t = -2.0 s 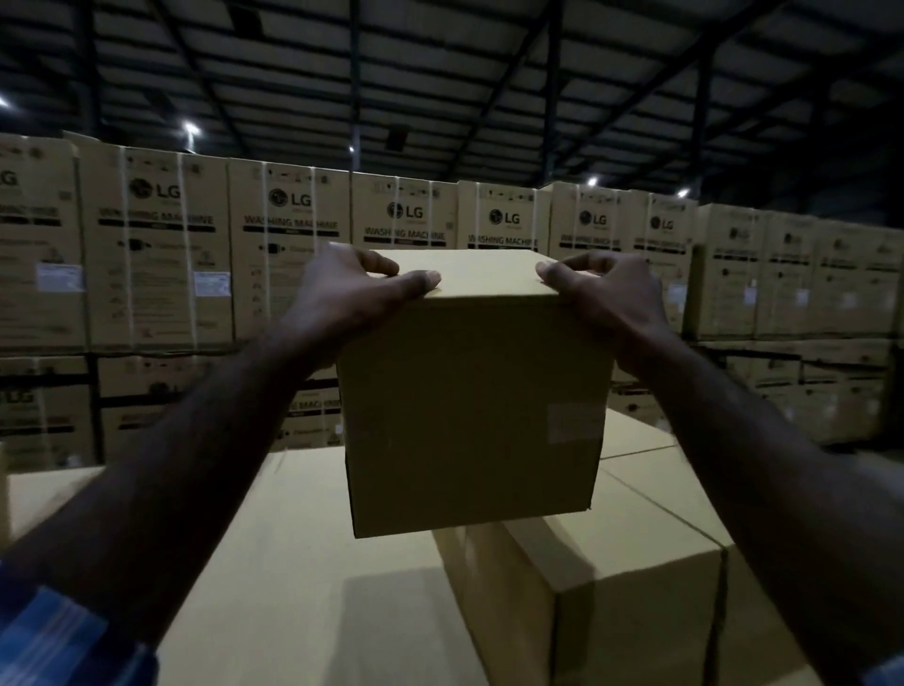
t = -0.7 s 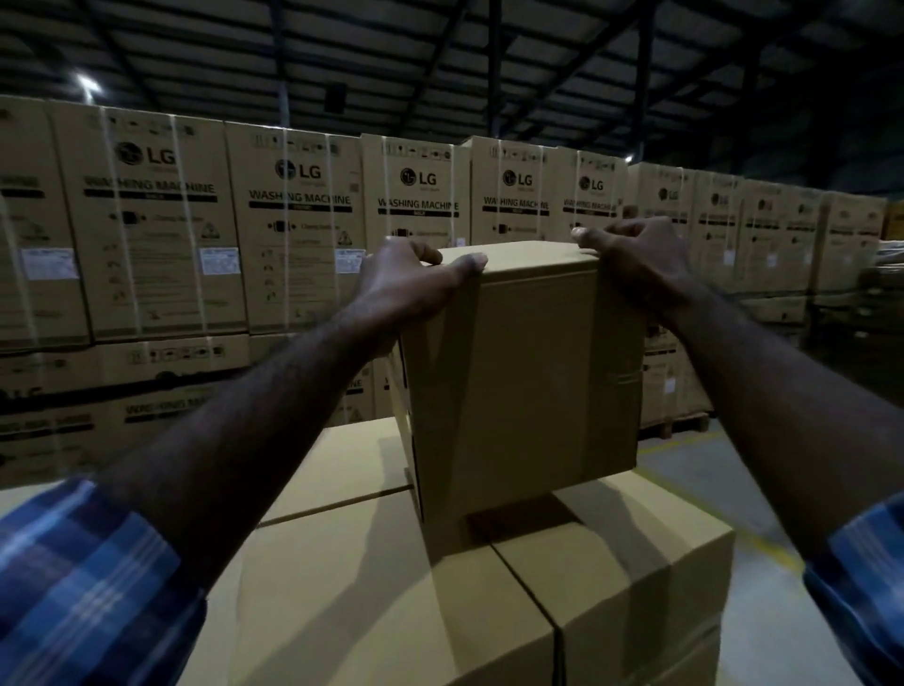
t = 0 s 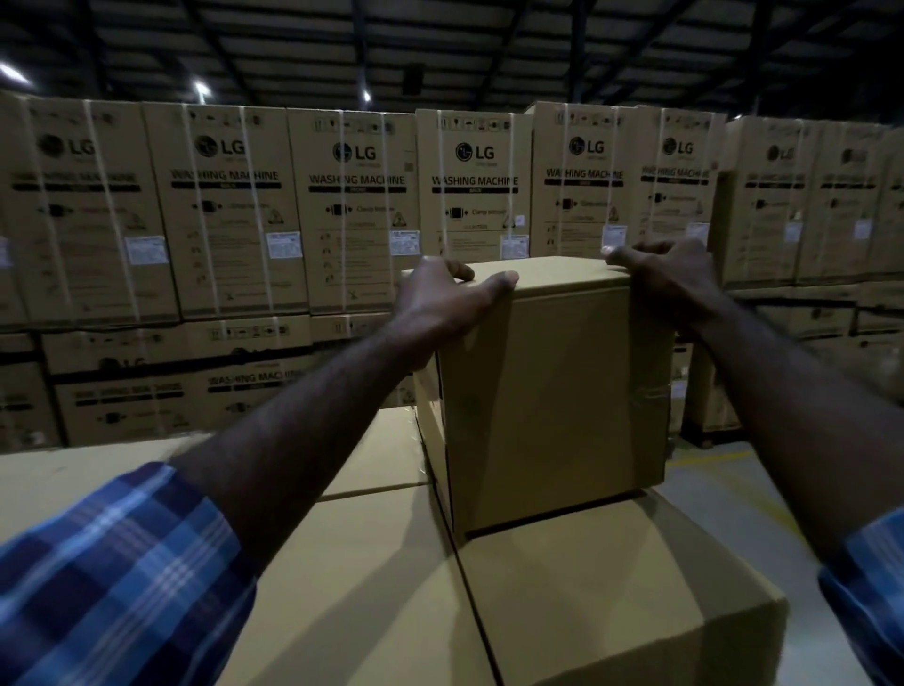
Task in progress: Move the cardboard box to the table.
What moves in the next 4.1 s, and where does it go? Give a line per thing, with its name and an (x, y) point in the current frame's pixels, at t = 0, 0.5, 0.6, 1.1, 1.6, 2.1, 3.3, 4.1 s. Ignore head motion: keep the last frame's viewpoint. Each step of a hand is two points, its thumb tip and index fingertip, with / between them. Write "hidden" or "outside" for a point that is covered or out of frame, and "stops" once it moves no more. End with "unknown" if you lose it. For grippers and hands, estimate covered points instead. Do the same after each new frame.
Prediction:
left hand: (511, 268)/(472, 264) (506, 277)/(473, 278) (505, 278)/(473, 279) (502, 280)/(471, 278) (495, 273)/(455, 272) (360, 277)/(332, 242) unknown
right hand: (606, 249)/(620, 250) (598, 261)/(611, 264) (598, 261)/(612, 263) (599, 260)/(613, 262) (602, 257)/(613, 267) (410, 257)/(439, 253) unknown

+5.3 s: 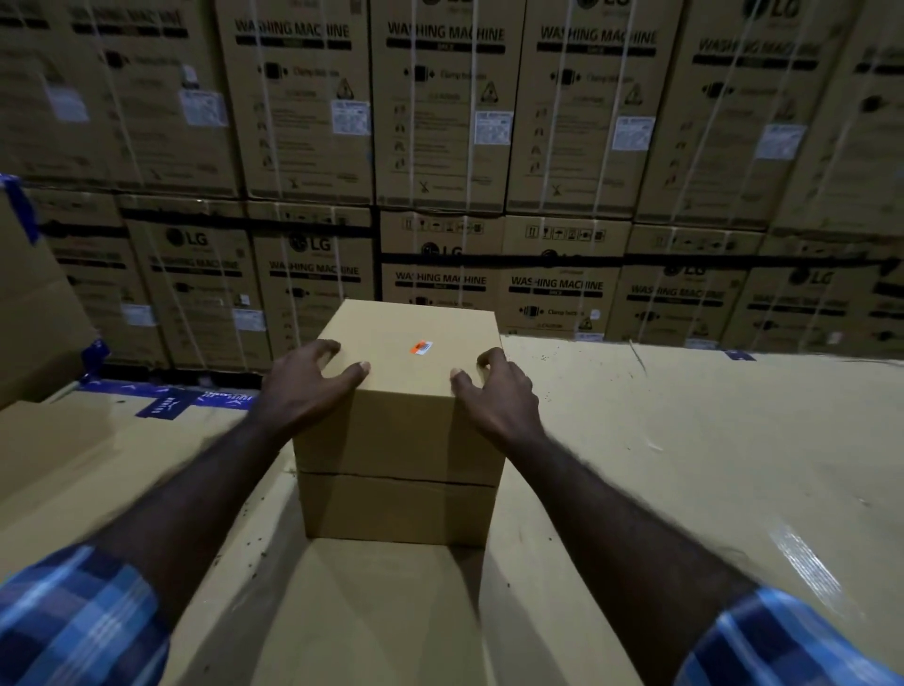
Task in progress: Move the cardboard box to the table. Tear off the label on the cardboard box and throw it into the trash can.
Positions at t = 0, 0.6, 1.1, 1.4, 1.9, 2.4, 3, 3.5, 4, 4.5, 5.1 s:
cardboard box with taped seam: (404, 421) (494, 353) (873, 369) outside outside outside outside stops
small orange and white label: (421, 348) (421, 348) (421, 348) (421, 348) (421, 348) (421, 348) (421, 348) (421, 348) (421, 348) (421, 348) outside
left hand: (368, 365)/(338, 342) (473, 248)/(423, 221) outside outside outside outside outside outside outside outside outside
right hand: (453, 370)/(481, 359) (579, 257)/(608, 243) outside outside outside outside outside outside outside outside outside

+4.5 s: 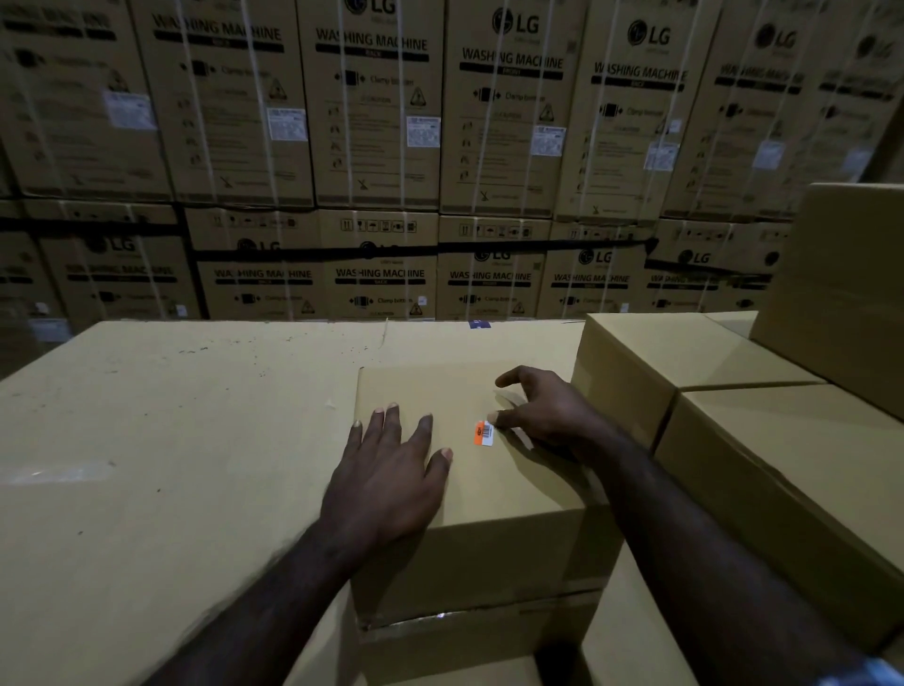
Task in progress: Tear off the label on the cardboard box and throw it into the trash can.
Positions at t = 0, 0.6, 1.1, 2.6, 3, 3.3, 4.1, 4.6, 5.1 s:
small orange and white label: (483, 433) (483, 434) (484, 432) (524, 441) (518, 455) (507, 444) (531, 433) (563, 416) (719, 447)
left hand: (447, 446)/(429, 404) (447, 448)/(428, 404) (447, 448)/(429, 404) (446, 447)/(428, 403) (449, 447)/(429, 403) (447, 448)/(428, 404) (446, 448)/(428, 407) (514, 442)/(480, 382) (673, 485)/(641, 373)
right hand: (488, 414)/(496, 378) (503, 426)/(484, 411) (489, 417)/(481, 414) (519, 414)/(511, 425) (513, 426)/(512, 439) (500, 414)/(494, 425) (537, 411)/(530, 417) (576, 393)/(571, 396) (751, 420)/(737, 426)

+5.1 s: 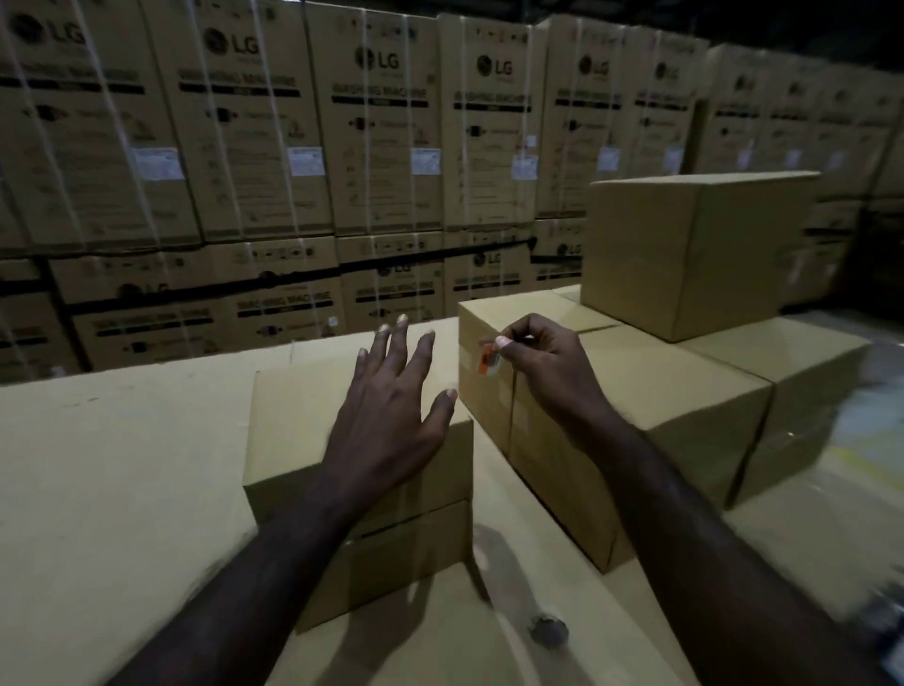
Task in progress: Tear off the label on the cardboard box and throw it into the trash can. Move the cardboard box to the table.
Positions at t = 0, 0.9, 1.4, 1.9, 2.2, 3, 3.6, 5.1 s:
small orange and white label: (489, 359) outside outside outside outside outside outside hidden
left hand: (454, 385)/(429, 319) outside outside outside outside outside outside (663, 381)/(625, 320)
right hand: (499, 337)/(496, 344) outside outside outside outside outside outside (696, 334)/(679, 335)

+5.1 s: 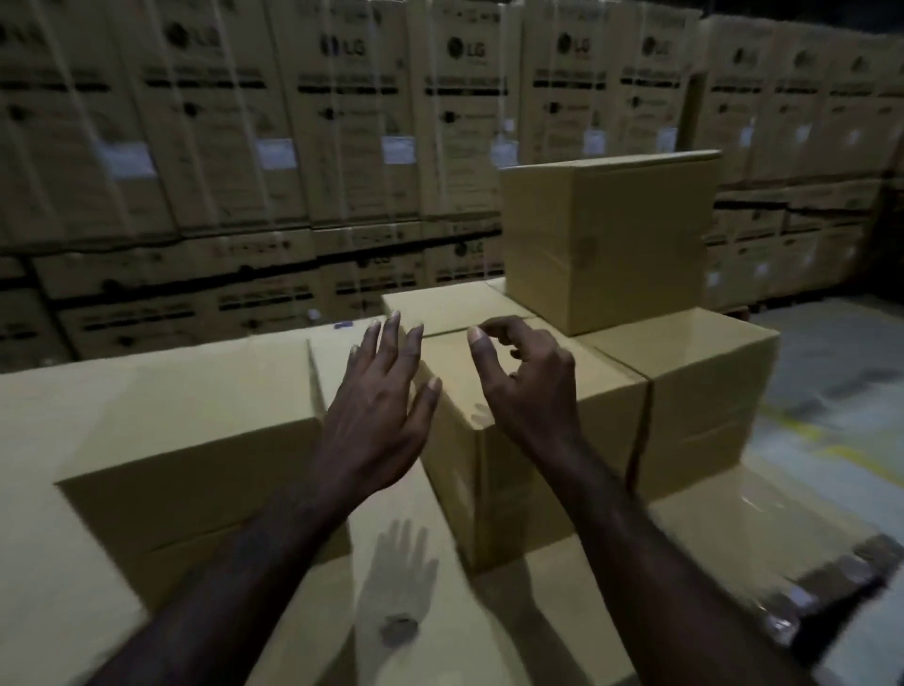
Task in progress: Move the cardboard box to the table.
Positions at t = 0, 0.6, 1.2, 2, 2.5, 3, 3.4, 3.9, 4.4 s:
cardboard box with taped seam: (205, 467) (205, 467) (200, 447) (142, 382) (209, 206) (429, 226) (484, 242) (498, 252) (499, 250)
left hand: (437, 380)/(418, 315) (199, 382)/(165, 344) (154, 421)/(132, 401) (120, 314)/(100, 300) (182, 105)/(153, 97) (398, 130)/(362, 137) (456, 149)/(419, 166) (458, 160)/(426, 166) (458, 147)/(417, 153)
right hand: (478, 330)/(480, 330) (249, 367)/(266, 356) (252, 390)/(281, 373) (217, 303)/(255, 291) (308, 79)/(337, 81) (489, 98)/(495, 111) (526, 131)/(528, 146) (529, 144)/(536, 174) (529, 150)/(539, 164)

